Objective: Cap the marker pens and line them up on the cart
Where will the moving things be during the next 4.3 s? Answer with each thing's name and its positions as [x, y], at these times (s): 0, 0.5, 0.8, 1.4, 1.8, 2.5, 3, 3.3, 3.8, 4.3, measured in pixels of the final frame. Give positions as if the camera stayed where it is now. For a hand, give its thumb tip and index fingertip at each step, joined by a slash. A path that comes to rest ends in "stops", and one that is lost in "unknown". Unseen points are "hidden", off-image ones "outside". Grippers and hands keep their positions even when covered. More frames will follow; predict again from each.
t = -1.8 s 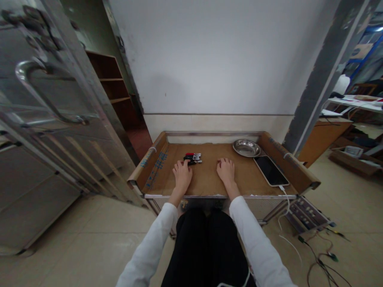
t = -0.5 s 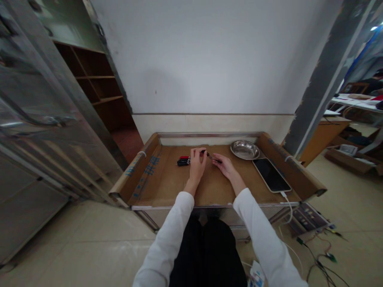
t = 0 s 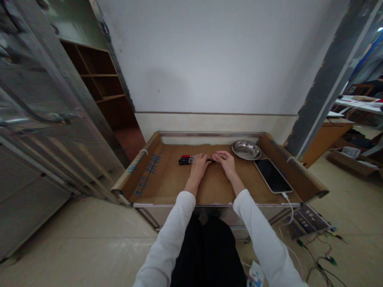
black marker pen: [186, 163] [186, 163] [186, 163] [186, 163] [186, 163] [186, 163] [195, 163] [201, 164] [210, 164] [212, 164]
left hand: [210, 162]/[210, 160] [205, 162]/[207, 159] [208, 164]/[208, 162] [208, 162]/[208, 156] [208, 161]/[208, 158] [204, 159]/[202, 159] [195, 162]/[192, 159] [198, 163]/[195, 157] [215, 163]/[215, 161] [215, 163]/[212, 159]
right hand: [215, 155]/[218, 153] [211, 164]/[207, 163] [213, 164]/[209, 164] [221, 165]/[213, 160] [219, 161]/[214, 158] [220, 164]/[217, 162] [216, 166]/[212, 163] [218, 164]/[214, 160] stops

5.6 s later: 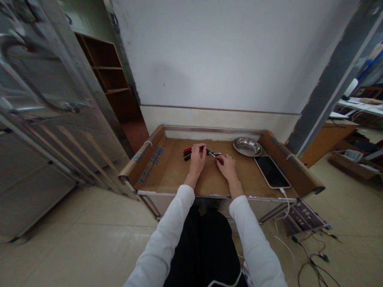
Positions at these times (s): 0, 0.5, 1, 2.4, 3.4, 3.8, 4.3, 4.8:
black marker pen: [188, 158] [188, 158] [188, 158] [188, 158] [188, 158] [194, 154] [194, 154] [212, 159]
left hand: [205, 148]/[205, 146] [202, 147]/[203, 146] [211, 158]/[211, 158] [210, 159]/[211, 158] [203, 151]/[204, 153] [194, 156]/[190, 152] [194, 156]/[191, 153] [215, 160]/[216, 157]

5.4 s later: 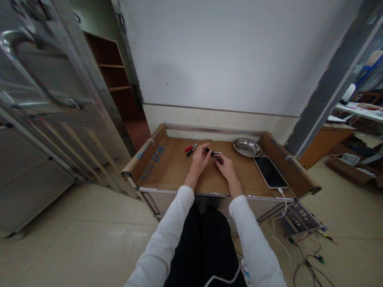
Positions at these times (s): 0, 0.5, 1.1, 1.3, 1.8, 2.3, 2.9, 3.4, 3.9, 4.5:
left hand: [211, 152]/[209, 145] [205, 150]/[207, 146] [200, 149]/[203, 146] [206, 152]/[209, 151] [208, 159]/[211, 158] [211, 158]/[215, 154] [208, 160]/[212, 163] [206, 160]/[209, 159] stops
right hand: [216, 160]/[213, 156] [215, 158]/[214, 158] [217, 157]/[216, 158] [221, 156]/[220, 156] [223, 155]/[222, 156] [217, 157]/[216, 157] [217, 160]/[215, 159] [218, 161]/[216, 158] [224, 160]/[219, 161] [224, 161]/[219, 161]

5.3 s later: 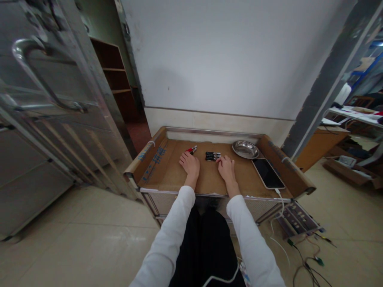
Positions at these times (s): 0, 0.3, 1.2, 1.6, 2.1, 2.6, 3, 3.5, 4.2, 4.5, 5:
black marker pen: [194, 150] [196, 150] [211, 156] [211, 156] [213, 156] [217, 161] [215, 162] stops
left hand: [192, 158]/[190, 154] [192, 154]/[193, 153] [203, 151]/[202, 147] [203, 151]/[202, 147] [199, 150]/[198, 148] [210, 162]/[210, 162] [208, 162]/[209, 162] [209, 159]/[211, 153] [209, 163]/[212, 160] [209, 163]/[211, 160] [208, 162]/[208, 162]
right hand: [222, 162]/[216, 163] [222, 160]/[219, 156] [215, 160]/[213, 159] [214, 159]/[213, 159] [217, 157]/[215, 158] [224, 155]/[222, 156] [221, 156]/[219, 157] [217, 157]/[215, 158] [217, 161]/[212, 159] [218, 164]/[213, 158] [218, 163]/[215, 157]

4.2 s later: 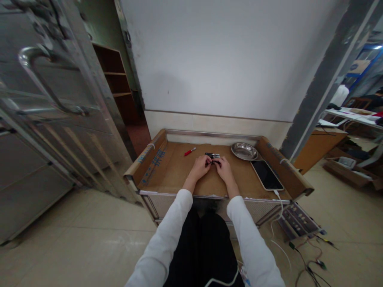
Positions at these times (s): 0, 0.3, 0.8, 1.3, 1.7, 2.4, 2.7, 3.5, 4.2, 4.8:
red marker pen: [190, 151] [190, 151] [190, 151] [190, 151] [194, 158] [209, 160] [210, 160] [209, 159] [215, 163] [212, 163]
left hand: [209, 165]/[211, 162] [208, 165]/[210, 162] [208, 164]/[208, 163] [194, 159]/[192, 149] [193, 159]/[192, 157] [210, 160]/[207, 150] [209, 159]/[206, 150] [202, 155]/[201, 151] [208, 168]/[210, 166] [208, 163]/[210, 164]

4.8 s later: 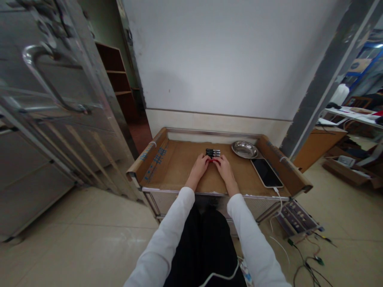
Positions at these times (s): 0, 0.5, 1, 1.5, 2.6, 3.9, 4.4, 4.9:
left hand: [208, 161]/[211, 162] [210, 163]/[211, 162] [208, 162]/[209, 161] [199, 160]/[198, 152] [205, 160]/[208, 159] [205, 156]/[207, 153] [208, 159]/[211, 156] [208, 158]/[211, 154]
right hand: [214, 161]/[211, 159] [216, 162]/[214, 161] [220, 161]/[219, 160] [224, 163]/[224, 160] [224, 163]/[225, 160] [217, 161]/[216, 160] [214, 158]/[211, 157] [214, 158]/[211, 156]

